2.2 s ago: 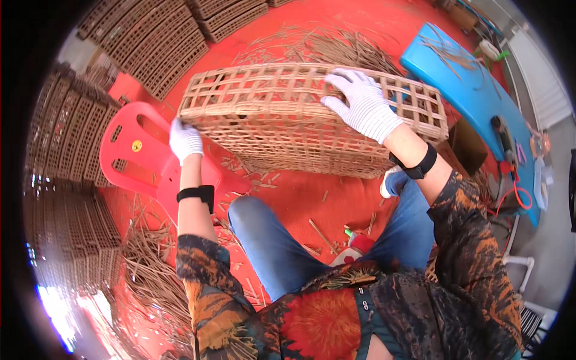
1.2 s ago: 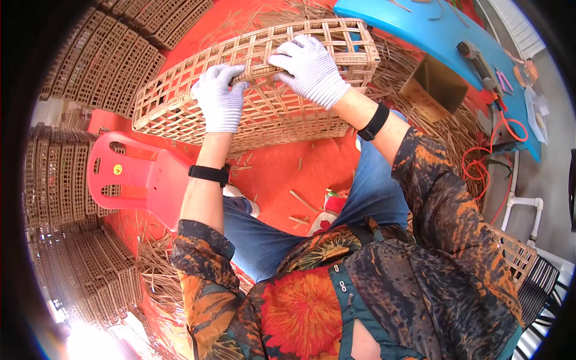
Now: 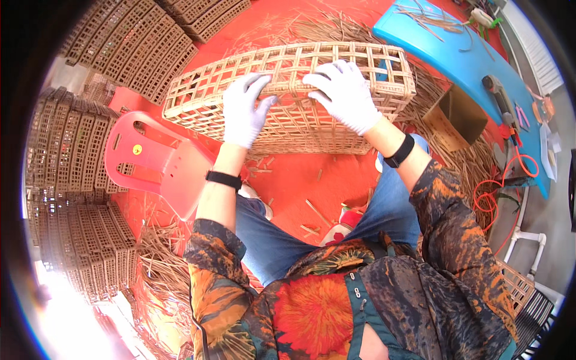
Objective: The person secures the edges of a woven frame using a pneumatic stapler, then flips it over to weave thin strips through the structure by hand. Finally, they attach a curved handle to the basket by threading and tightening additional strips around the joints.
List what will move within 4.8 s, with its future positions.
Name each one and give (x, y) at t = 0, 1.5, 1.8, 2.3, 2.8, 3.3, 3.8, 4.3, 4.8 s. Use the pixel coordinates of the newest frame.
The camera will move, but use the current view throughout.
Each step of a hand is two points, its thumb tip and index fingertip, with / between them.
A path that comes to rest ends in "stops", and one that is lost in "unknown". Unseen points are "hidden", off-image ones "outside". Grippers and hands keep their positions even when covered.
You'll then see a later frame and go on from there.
woven rattan basket frame: (290, 101) (300, 112) (299, 132) (301, 150) (314, 108) (317, 124) (288, 116) (267, 154) (247, 162)
left hand: (275, 98)/(270, 78) (216, 79)/(211, 67) (151, 110)/(149, 120) (137, 123)/(143, 124) (222, 150)/(225, 154) (247, 176)/(249, 176) (228, 143)/(220, 144) (218, 254)/(198, 246) (232, 236)/(225, 237)
right hand: (311, 93)/(307, 80) (368, 60)/(373, 50) (415, 87)/(401, 90) (435, 89)/(423, 93) (409, 72)/(404, 80) (397, 113)/(406, 114) (388, 139)/(390, 138) (349, 134)/(348, 144) (345, 104)/(344, 110)

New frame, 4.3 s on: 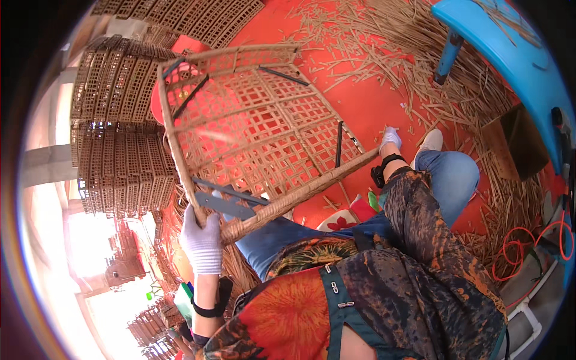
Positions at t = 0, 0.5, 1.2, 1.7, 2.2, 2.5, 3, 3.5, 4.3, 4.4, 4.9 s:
woven rattan basket frame: (256, 135) (255, 134) (239, 178) stops
long thin rattan strip: hidden hidden (293, 195) (224, 192) (252, 184) (245, 166) (275, 163) (263, 160) (216, 205) (210, 209) (210, 196)
left hand: (213, 212)/(198, 200) (249, 196)/(243, 196) (264, 195)/(266, 194) (192, 188)/(196, 179) (205, 155)/(218, 153) (205, 158)/(217, 151) (282, 184)/(287, 177) (332, 202)/(333, 197) (167, 207)/(169, 196) (160, 207)/(162, 195) (103, 203)/(103, 196)
right hand: (390, 126)/(387, 136) (393, 93)/(391, 100) (338, 121)/(342, 122) (305, 143)/(309, 143) (263, 184)/(268, 183) (262, 170)/(267, 170) (309, 182)/(305, 181) (254, 166)/(258, 171) (289, 206)/(308, 188) (295, 216)/(313, 194) (316, 214)/(315, 193)

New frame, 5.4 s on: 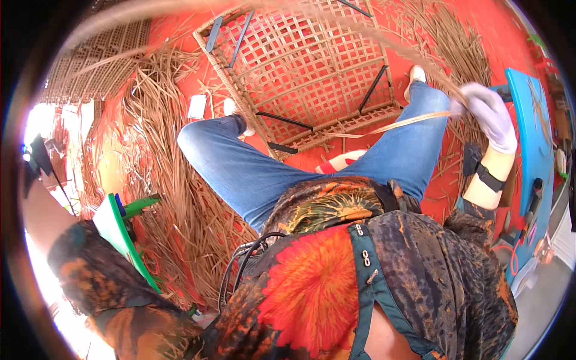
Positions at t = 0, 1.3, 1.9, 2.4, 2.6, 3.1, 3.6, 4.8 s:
woven rattan basket frame: (301, 72) (301, 72) (301, 72) (301, 72) (291, 23) (296, 37) (319, 29) (333, 35)
long thin rattan strip: (360, 29) (301, 83) (320, 73) (317, 38) (351, 11) (309, 44) (324, 68) (325, 91)
left hand: (90, 28)/(98, 17) (281, 62)/(296, 60) (318, 74)/(329, 83) (277, 10)/(280, 12) outside (251, 9)/(248, 19) (249, 21)/(251, 17) (260, 28)/(275, 16)
right hand: (472, 99)/(457, 94) (307, 98)/(305, 132) (312, 60)/(304, 47) (298, 9)/(297, 3) outside (292, 34)/(283, 20) (298, 52)/(293, 39) (300, 68)/(293, 45)

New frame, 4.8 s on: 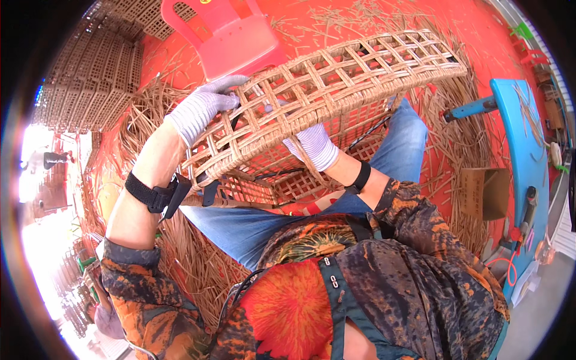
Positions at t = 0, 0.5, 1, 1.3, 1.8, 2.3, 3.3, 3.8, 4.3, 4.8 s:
woven rattan basket frame: (306, 112) (308, 113) (308, 112) (307, 115) (297, 117) (296, 122) (299, 129) (294, 144) (304, 145) (307, 139)
long thin rattan strip: (306, 159) (302, 163) (258, 92) (245, 75) (245, 70) (248, 73) (212, 45) (228, 85) (250, 61) (236, 54)
left hand: (236, 104)/(250, 83) (236, 106)/(250, 83) (249, 69)/(255, 73) (237, 63)/(243, 69) (239, 59)/(246, 61) (240, 59)/(247, 62) (244, 71)/(251, 73) (243, 84)/(250, 87) (253, 88)/(259, 87) (252, 95)/(251, 84)
right hand: (280, 135)/(271, 116) (277, 129)/(266, 109) (271, 126)/(261, 105) (348, 178)/(327, 172) (250, 83)/(264, 75) (250, 77)/(262, 79) (249, 41)/(239, 37) (239, 78)/(231, 76) (246, 29)/(254, 47) (231, 37)/(242, 50)

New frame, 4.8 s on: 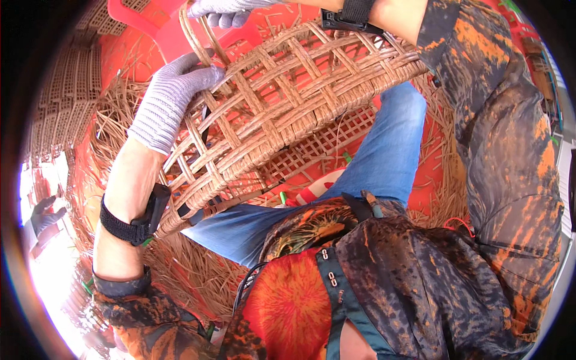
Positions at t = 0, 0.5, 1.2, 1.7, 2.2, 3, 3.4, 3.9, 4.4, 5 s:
woven rattan basket frame: (288, 112) (284, 116) (281, 115) (285, 114) (285, 115) (288, 96) (283, 90) (283, 100) (282, 108) (275, 113)
long thin rattan strip: (193, 27) (191, 28) (181, 24) (177, 21) (184, 35) (192, 29) (198, 26) (203, 25) (198, 26) (176, 22)
left hand: (217, 70)/(215, 59) (221, 65)/(224, 58) (223, 65)/(224, 66) (218, 64)/(220, 61) (220, 66)/(220, 60) (217, 63)/(220, 51) (209, 62)/(211, 52) (216, 66)/(218, 53) (225, 60)/(228, 51) (212, 68)/(209, 55)
right hand: (186, 10)/(200, 22) (195, 29)/(208, 31) (207, 54)/(221, 54) (200, 52)/(214, 52) (201, 52)/(218, 49) (324, 127)/(320, 125) (264, 91)/(258, 77) (350, 192)/(345, 183) (219, 51)/(239, 41) (194, 50)/(209, 45)

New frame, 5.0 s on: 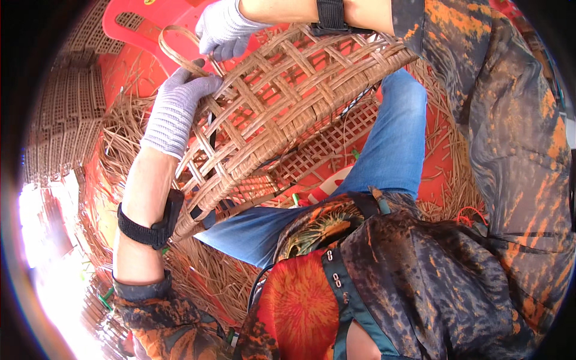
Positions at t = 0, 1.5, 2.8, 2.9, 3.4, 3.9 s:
woven rattan basket frame: (279, 117) (276, 118) (289, 98) (286, 99) (287, 101) (284, 98)
long thin rattan strip: (173, 38) (190, 46) (203, 41) (201, 44) (377, 126) (346, 138)
left hand: (214, 80)/(210, 67) (217, 71)/(219, 76) (210, 69)/(220, 67) (209, 69)/(219, 70) (213, 59)/(222, 62) (213, 56)/(221, 65)
right hand: (195, 64)/(208, 58) (230, 49)/(222, 38) (246, 121)/(241, 113) (248, 122)/(243, 113) (447, 166)/(450, 165) (388, 90)/(380, 83)

